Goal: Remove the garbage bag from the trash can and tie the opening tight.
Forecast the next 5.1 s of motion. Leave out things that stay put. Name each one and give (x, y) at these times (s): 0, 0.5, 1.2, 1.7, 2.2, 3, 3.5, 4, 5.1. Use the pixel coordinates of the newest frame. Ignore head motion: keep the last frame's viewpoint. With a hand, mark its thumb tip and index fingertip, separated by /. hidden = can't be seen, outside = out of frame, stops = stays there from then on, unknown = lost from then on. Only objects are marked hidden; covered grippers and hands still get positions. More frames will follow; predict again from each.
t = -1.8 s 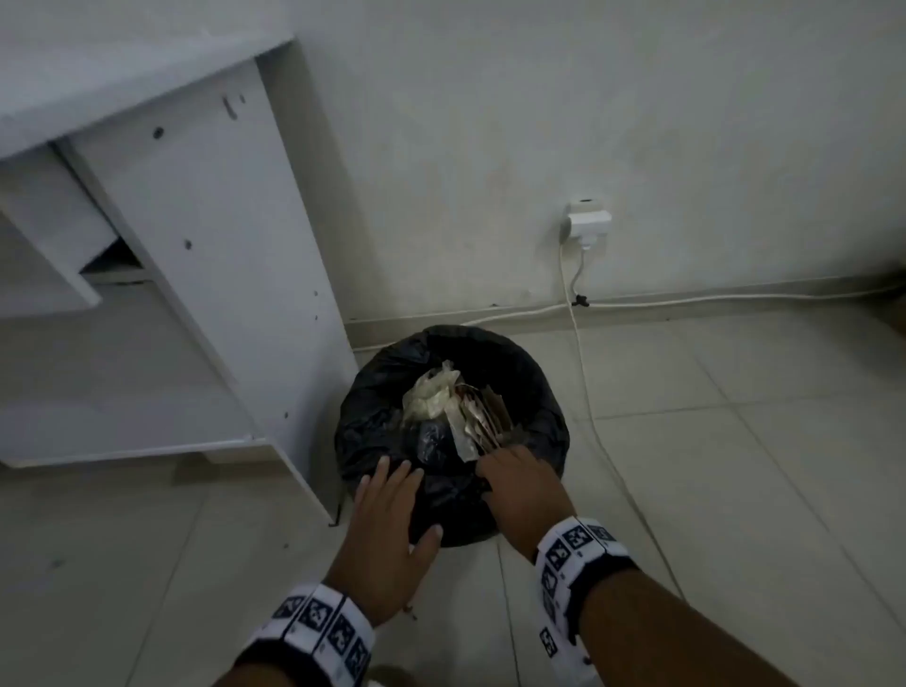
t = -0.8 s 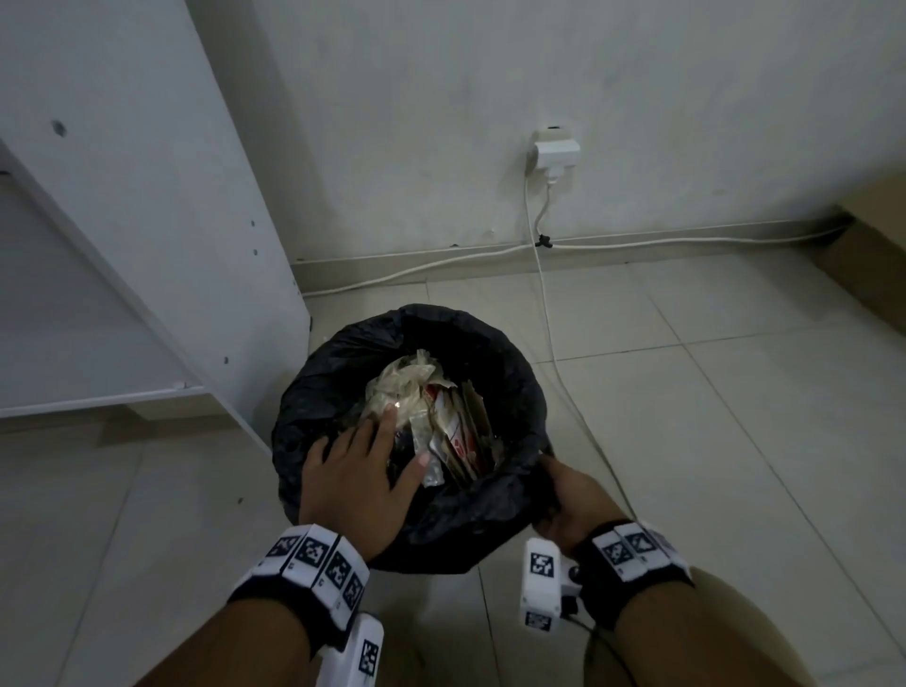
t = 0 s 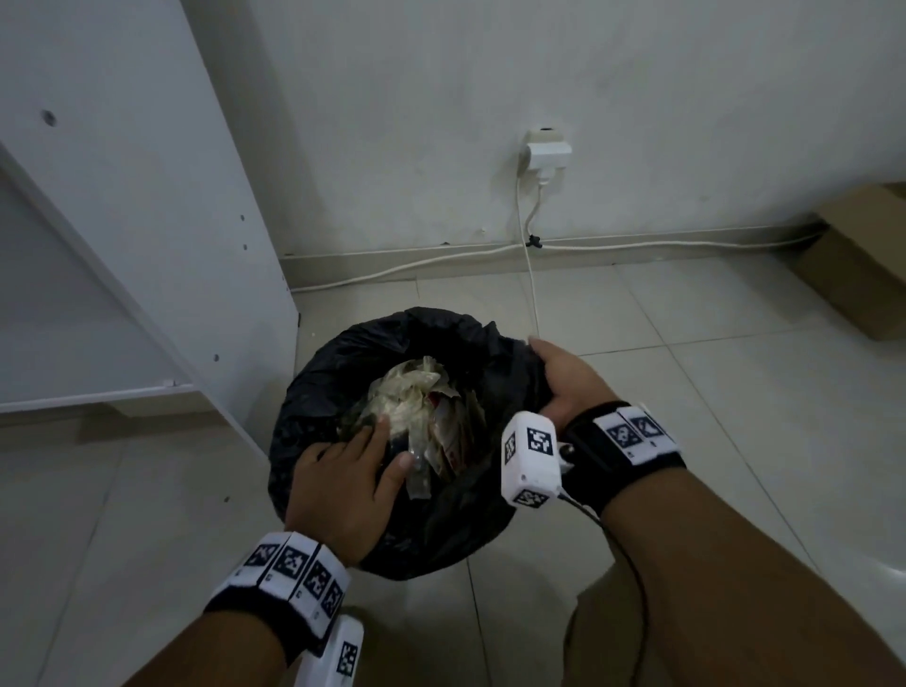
black garbage bag with red drawstring: (406, 439) (384, 443) (382, 457) (413, 468) (406, 478) (413, 463) (386, 468) (375, 444) (409, 412)
left hand: (403, 451)/(388, 415) (363, 370)/(394, 400) (345, 401)/(320, 358) (334, 411)/(321, 416) (372, 405)/(353, 410) (343, 398)/(325, 435) (325, 332)/(315, 358) (292, 358)/(323, 387) (364, 332)/(352, 283)
right hand: (519, 339)/(489, 350) (394, 464)/(387, 459) (378, 376)/(389, 389) (497, 367)/(524, 395) (429, 343)/(445, 359) (414, 310)/(424, 319) (337, 368)/(330, 325) (350, 275)/(356, 242) (418, 339)/(420, 288)

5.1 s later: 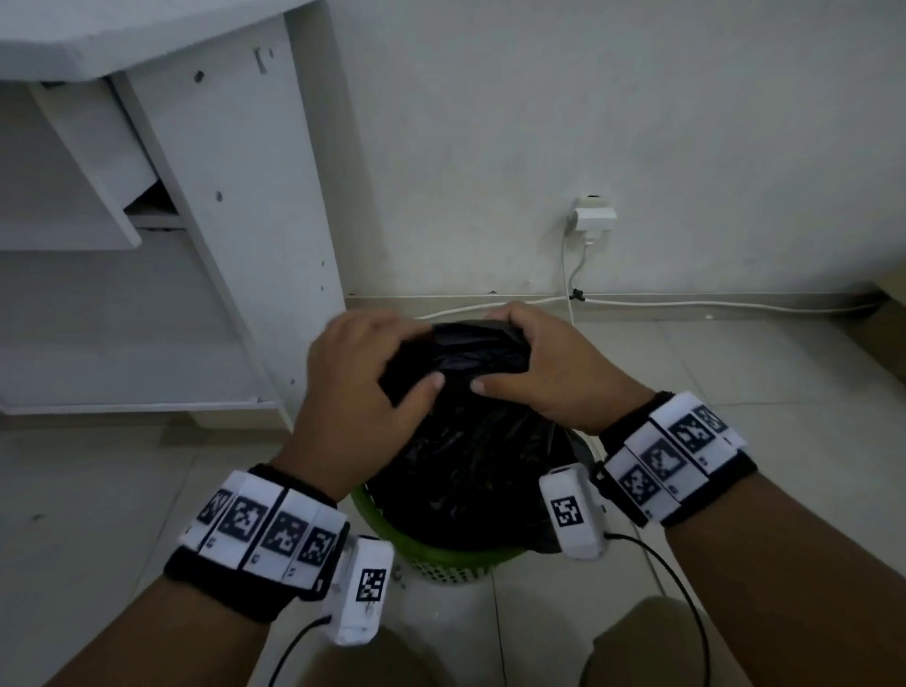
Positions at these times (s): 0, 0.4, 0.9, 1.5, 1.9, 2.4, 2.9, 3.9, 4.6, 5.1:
black garbage bag with red drawstring: (464, 442) (471, 437) (486, 453) (470, 420) (500, 449) (549, 442) (555, 461) (508, 481) (461, 454) (466, 449)
left hand: (434, 371)/(426, 330) (411, 327)/(413, 343) (496, 370)/(494, 334) (410, 284)/(403, 265) (519, 345)/(509, 379) (606, 312)/(611, 316) (586, 368)/(601, 359) (561, 416)/(559, 443) (464, 454)/(459, 466) (474, 449)/(469, 449)
right hand: (476, 380)/(481, 338) (533, 372)/(536, 349) (505, 342)/(495, 366) (578, 361)/(561, 363) (590, 340)/(572, 318) (613, 334)/(612, 319) (627, 365)/(621, 352) (625, 359)/(620, 368) (588, 458)/(592, 471) (568, 448)/(576, 429)

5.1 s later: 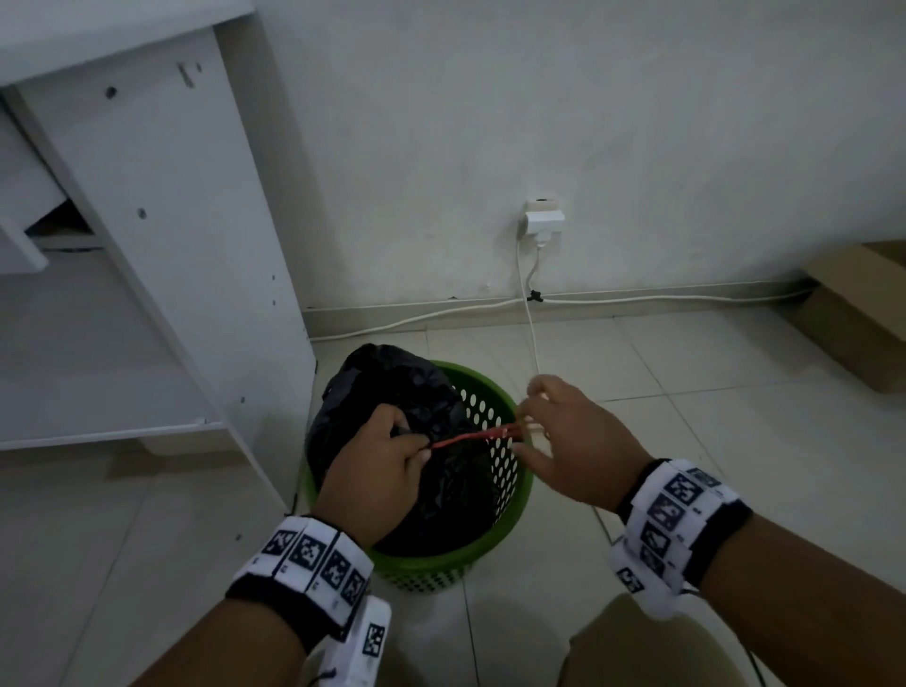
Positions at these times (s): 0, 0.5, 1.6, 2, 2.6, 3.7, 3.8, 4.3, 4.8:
black garbage bag with red drawstring: (418, 453) (417, 439) (417, 459) (411, 480) (403, 478) (399, 483) (400, 487) (402, 468) (411, 487)
left hand: (425, 452)/(422, 453) (456, 454)/(447, 462) (371, 399)/(387, 397) (382, 424)/(386, 418) (375, 406)/(369, 385) (365, 394)/(371, 388) (386, 419)/(390, 412) (340, 439)/(323, 466) (392, 425)/(398, 411)
right hand: (516, 445)/(524, 425) (466, 453)/(475, 466) (484, 409)/(493, 416) (423, 406)/(406, 397) (405, 429)/(406, 384) (377, 426)/(377, 434) (380, 427)/(384, 436) (414, 443)/(420, 446) (404, 433)/(407, 443)

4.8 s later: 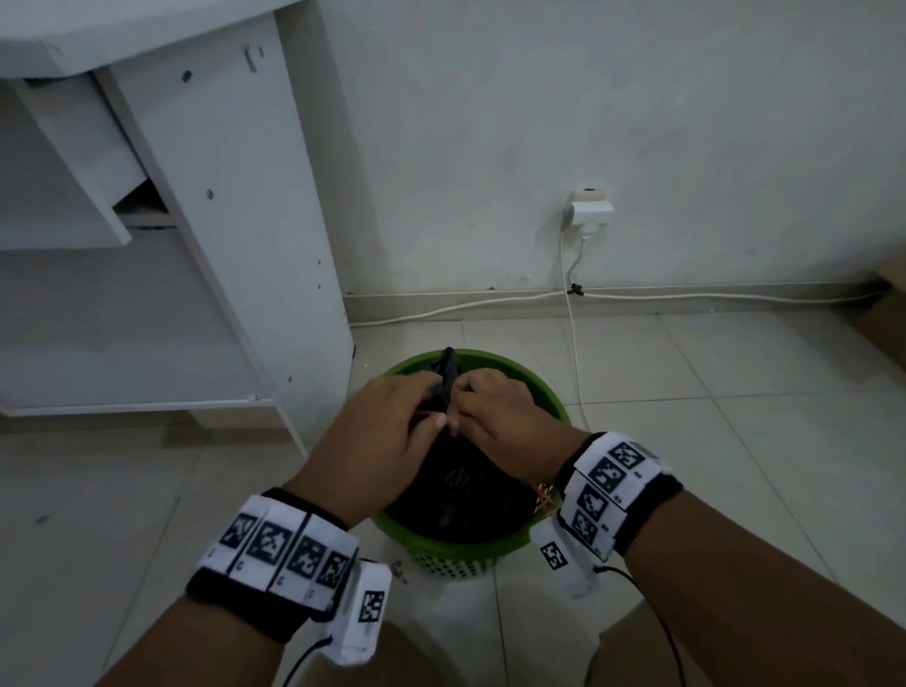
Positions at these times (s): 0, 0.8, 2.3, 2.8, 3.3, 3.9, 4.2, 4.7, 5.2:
black garbage bag with red drawstring: (456, 475) (453, 470) (466, 457) (461, 449) (478, 460) (476, 455) (478, 459) (482, 465) (460, 464)
left hand: (441, 412)/(446, 397) (429, 415)/(414, 437) (430, 376)/(440, 414) (442, 368)/(459, 387) (487, 404)/(486, 441) (471, 401)/(468, 399) (482, 407)/(482, 404) (480, 405)/(482, 416) (464, 384)/(468, 382)
right hand: (450, 420)/(451, 430) (455, 431)/(452, 428) (504, 429)/(502, 431) (471, 453)/(483, 456) (496, 381)/(511, 405) (494, 363)/(504, 398) (488, 348)/(490, 383) (469, 374)/(485, 400) (479, 421)/(488, 388)

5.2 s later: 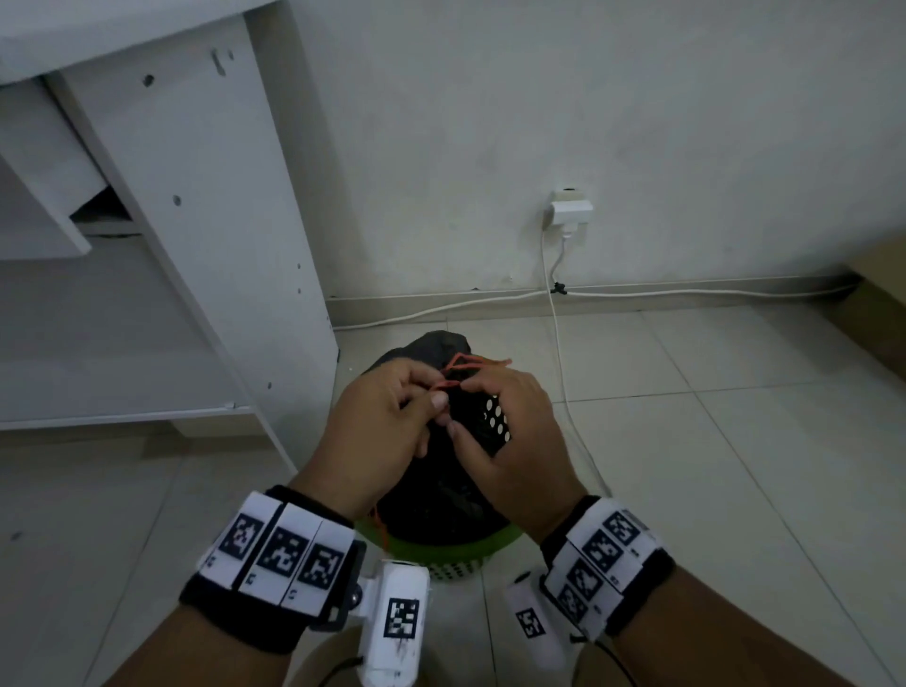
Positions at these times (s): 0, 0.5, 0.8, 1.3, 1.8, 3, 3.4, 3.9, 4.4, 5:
black garbage bag with red drawstring: (436, 467) (436, 468) (435, 467) (439, 447) (436, 462) (427, 450) (431, 446) (423, 468) (435, 475) (442, 473)
left hand: (439, 387)/(443, 385) (440, 390)/(450, 415) (450, 387)/(453, 408) (430, 372)/(431, 389) (448, 374)/(455, 390) (374, 410)/(364, 417) (390, 399)/(397, 383) (410, 397)/(426, 389) (435, 425)/(441, 419) (444, 423)/(430, 397)
right hand: (454, 424)/(463, 390) (445, 420)/(452, 398) (457, 406)/(458, 409) (531, 365)/(520, 394) (452, 404)/(449, 385) (515, 398)/(516, 402) (467, 336)/(460, 322) (424, 420)/(425, 399) (436, 405)/(429, 399) (439, 403)/(427, 423)

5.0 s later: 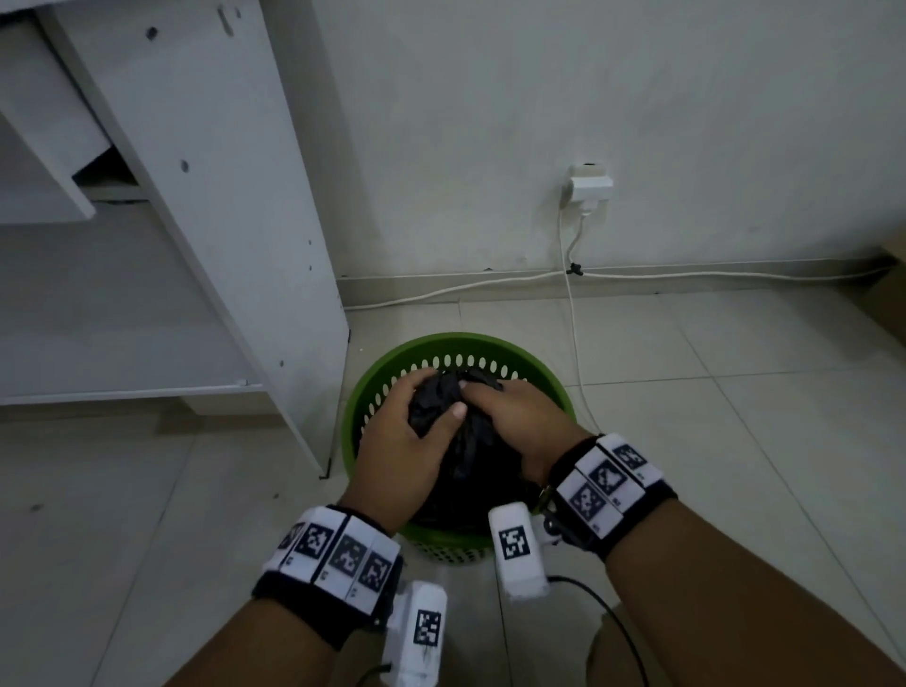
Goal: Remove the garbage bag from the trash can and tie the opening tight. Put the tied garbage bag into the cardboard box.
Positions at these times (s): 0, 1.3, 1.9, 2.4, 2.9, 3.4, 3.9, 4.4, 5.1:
black garbage bag with red drawstring: (460, 453) (454, 462) (451, 464) (436, 465) (430, 461) (436, 435) (435, 341) hidden hidden
green perforated trash can: (459, 446) (459, 446) (459, 446) (459, 446) (451, 449) (477, 470) (434, 364) stops
left hand: (463, 402)/(448, 376) (442, 403)/(440, 396) (435, 384)/(447, 424) (412, 392)/(418, 417) (435, 553)/(366, 448) (447, 540)/(362, 426) (390, 613)/(331, 598) unknown
right hand: (457, 382)/(444, 403) (462, 447)/(456, 416) (462, 421)/(454, 407) (425, 433)/(439, 436) (436, 423)/(443, 421) (466, 359)/(462, 364) (475, 228)/(491, 237) unknown

